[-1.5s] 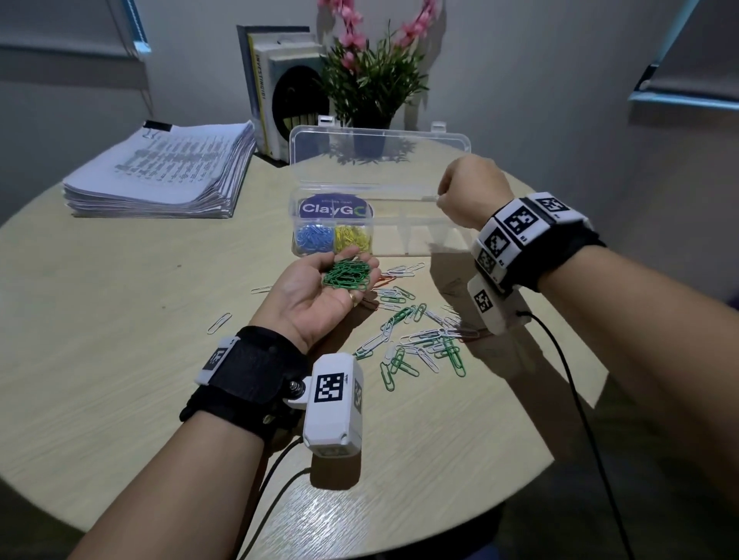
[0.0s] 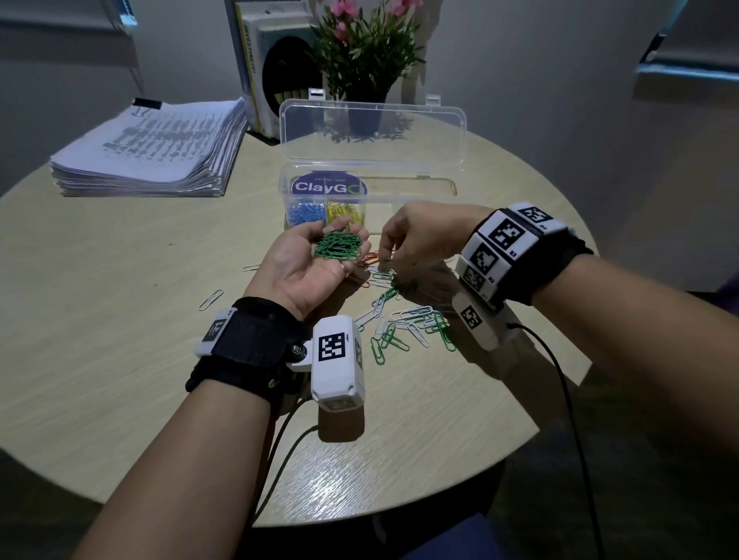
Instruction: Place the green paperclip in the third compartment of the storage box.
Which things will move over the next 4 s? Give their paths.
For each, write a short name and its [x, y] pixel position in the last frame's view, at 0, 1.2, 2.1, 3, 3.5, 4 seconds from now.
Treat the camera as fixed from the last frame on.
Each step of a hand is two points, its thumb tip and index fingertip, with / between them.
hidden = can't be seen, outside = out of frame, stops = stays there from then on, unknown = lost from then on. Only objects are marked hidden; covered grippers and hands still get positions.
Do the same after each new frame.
green paperclip: [387, 297] hidden hidden [364, 234] hidden hidden
right hand: [388, 265]/[382, 262] [349, 228]/[349, 222] [386, 294]/[389, 288] [377, 235]/[375, 235] [390, 233]/[382, 230] [389, 276]/[387, 274]

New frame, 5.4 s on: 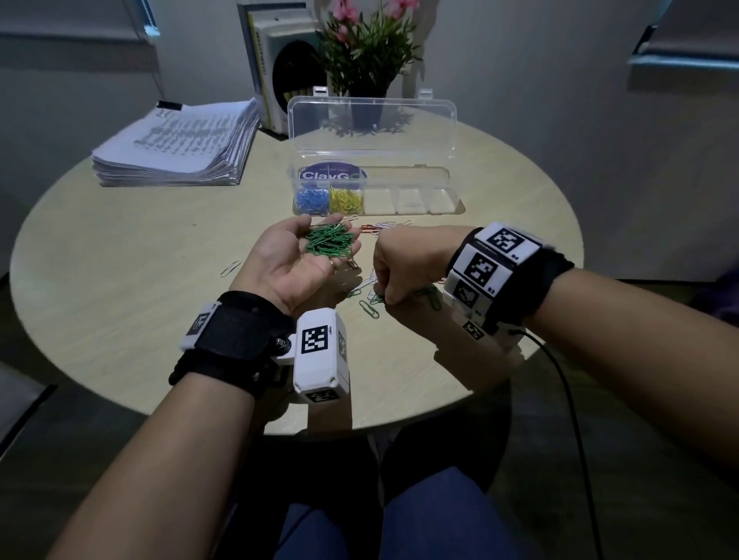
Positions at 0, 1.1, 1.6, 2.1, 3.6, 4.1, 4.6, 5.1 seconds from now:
bunch of green paperclips: [329, 240] [330, 271] [307, 265] [291, 265] [336, 263] [343, 256] [351, 260] [346, 265]
green paperclip: [433, 299] [433, 299] [433, 299] [433, 299] [433, 299] [433, 299] [433, 299] [410, 272]
left hand: [316, 219]/[347, 218] [316, 248]/[348, 247] [289, 245]/[325, 243] [273, 245]/[309, 240] [323, 246]/[353, 241] [331, 237]/[363, 233] [339, 239]/[372, 236] [333, 244]/[367, 241]
right hand: [385, 297]/[380, 289] [338, 245]/[322, 230] [365, 306]/[377, 298] [373, 285]/[364, 279] [407, 254]/[399, 252] [427, 240]/[416, 241] [445, 268]/[433, 271] [433, 295]/[431, 281]

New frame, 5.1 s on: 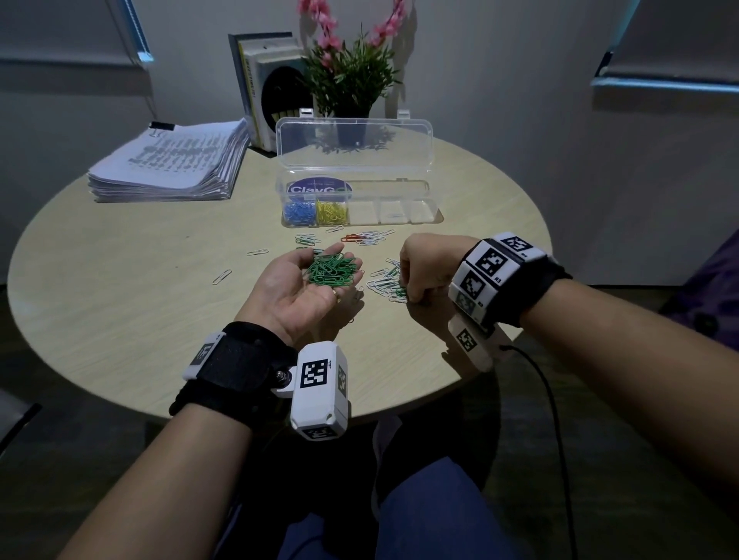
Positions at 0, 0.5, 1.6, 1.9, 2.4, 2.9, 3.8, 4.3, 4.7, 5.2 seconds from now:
green paperclip: [391, 277] [366, 248] hidden hidden hidden hidden hidden hidden hidden hidden
right hand: [413, 297]/[412, 285] [372, 246]/[363, 241] [392, 268]/[392, 269] [399, 263]/[391, 265] [400, 259]/[401, 262] [409, 261]/[405, 268] [393, 281]/[388, 278] [385, 281]/[384, 277] [393, 287]/[392, 279] [395, 291]/[399, 281]

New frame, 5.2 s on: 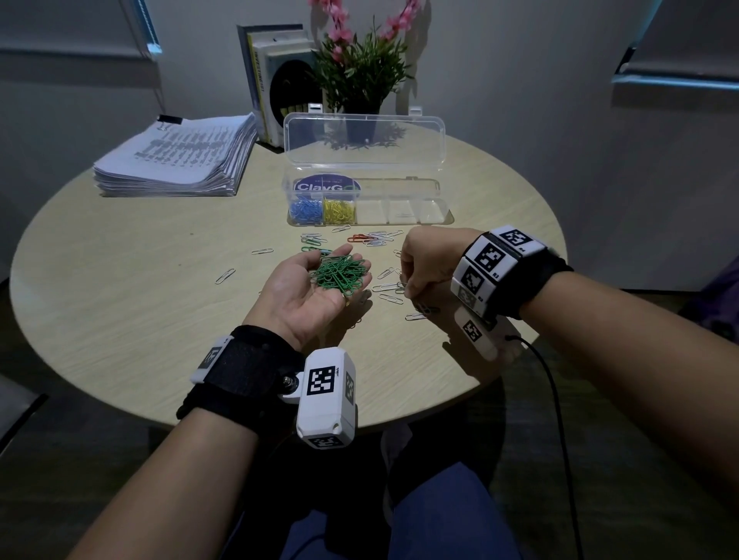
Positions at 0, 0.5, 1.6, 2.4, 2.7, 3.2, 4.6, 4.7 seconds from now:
bunch of green paperclips: [338, 272] [354, 283] [353, 282] [353, 284] [309, 281] [250, 270] [240, 267] [243, 271]
left hand: [327, 253]/[359, 249] [344, 259]/[371, 258] [341, 261]/[373, 257] [346, 260]/[370, 258] [297, 262]/[329, 253] [237, 252]/[263, 242] [227, 251]/[254, 242] [230, 253]/[259, 244]
right hand: [403, 294]/[407, 284] [356, 258]/[356, 253] [432, 285]/[438, 283] [368, 256]/[362, 250] [362, 233]/[358, 238] [338, 242]/[340, 236] [307, 260]/[307, 254] [305, 246]/[303, 242]

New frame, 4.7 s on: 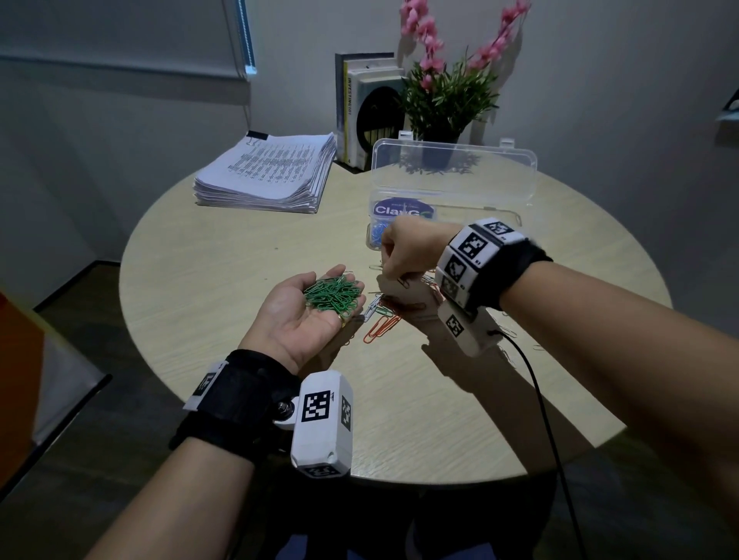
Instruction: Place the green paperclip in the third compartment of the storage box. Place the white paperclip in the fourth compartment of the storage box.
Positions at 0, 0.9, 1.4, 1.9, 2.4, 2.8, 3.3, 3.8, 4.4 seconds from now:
bunch of green paperclips: [331, 294] [328, 289] [330, 292] [334, 291] [331, 293] [344, 292] [352, 266] [418, 204] [473, 225]
green paperclip: hidden hidden [393, 266] [386, 267] [375, 286] [355, 258] hidden hidden hidden
left hand: [320, 275]/[351, 270] [316, 271]/[345, 264] [322, 274]/[352, 266] [324, 274]/[353, 266] [321, 274]/[350, 267] [331, 273]/[360, 268] [339, 250]/[367, 242] [408, 190]/[427, 184] [456, 182]/[444, 209]
right hand: [391, 274]/[390, 271] [384, 297]/[392, 287] [420, 270]/[422, 272] [399, 256]/[394, 258] [382, 284]/[389, 275] [366, 265]/[356, 262] [460, 216]/[451, 220] [524, 233]/[501, 234] [525, 236]/[502, 236]

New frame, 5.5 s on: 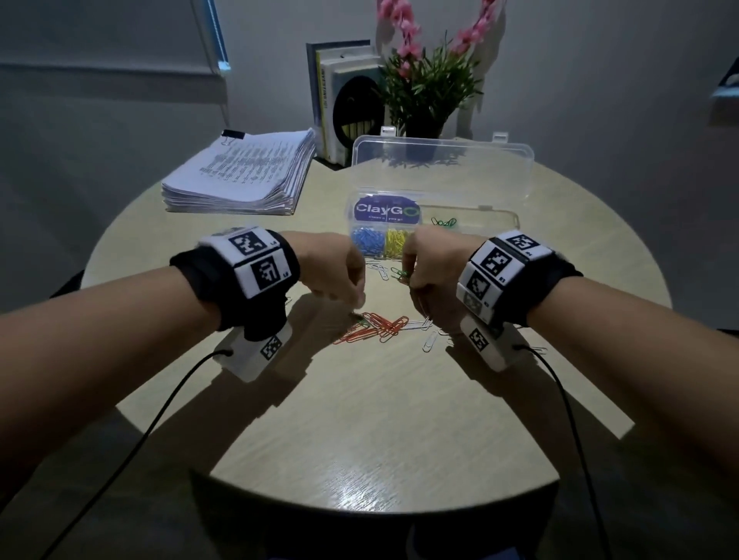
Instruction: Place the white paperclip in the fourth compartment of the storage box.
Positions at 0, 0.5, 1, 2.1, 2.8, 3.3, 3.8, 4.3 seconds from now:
green paperclip: [398, 275] [409, 272] hidden [396, 277] [426, 223] hidden hidden hidden
left hand: [364, 303]/[359, 296] [363, 318]/[359, 317] [359, 290]/[363, 290] [382, 273]/[386, 288] [436, 198]/[436, 202] [448, 183]/[434, 207] [381, 246]/[372, 254] [320, 331]/[318, 320]
right hand: [412, 280]/[410, 275] [426, 282]/[424, 287] [415, 292]/[408, 292] [427, 275]/[417, 269] [505, 224]/[496, 231] [497, 232]/[489, 235] [464, 241]/[450, 248] [398, 310]/[390, 305]

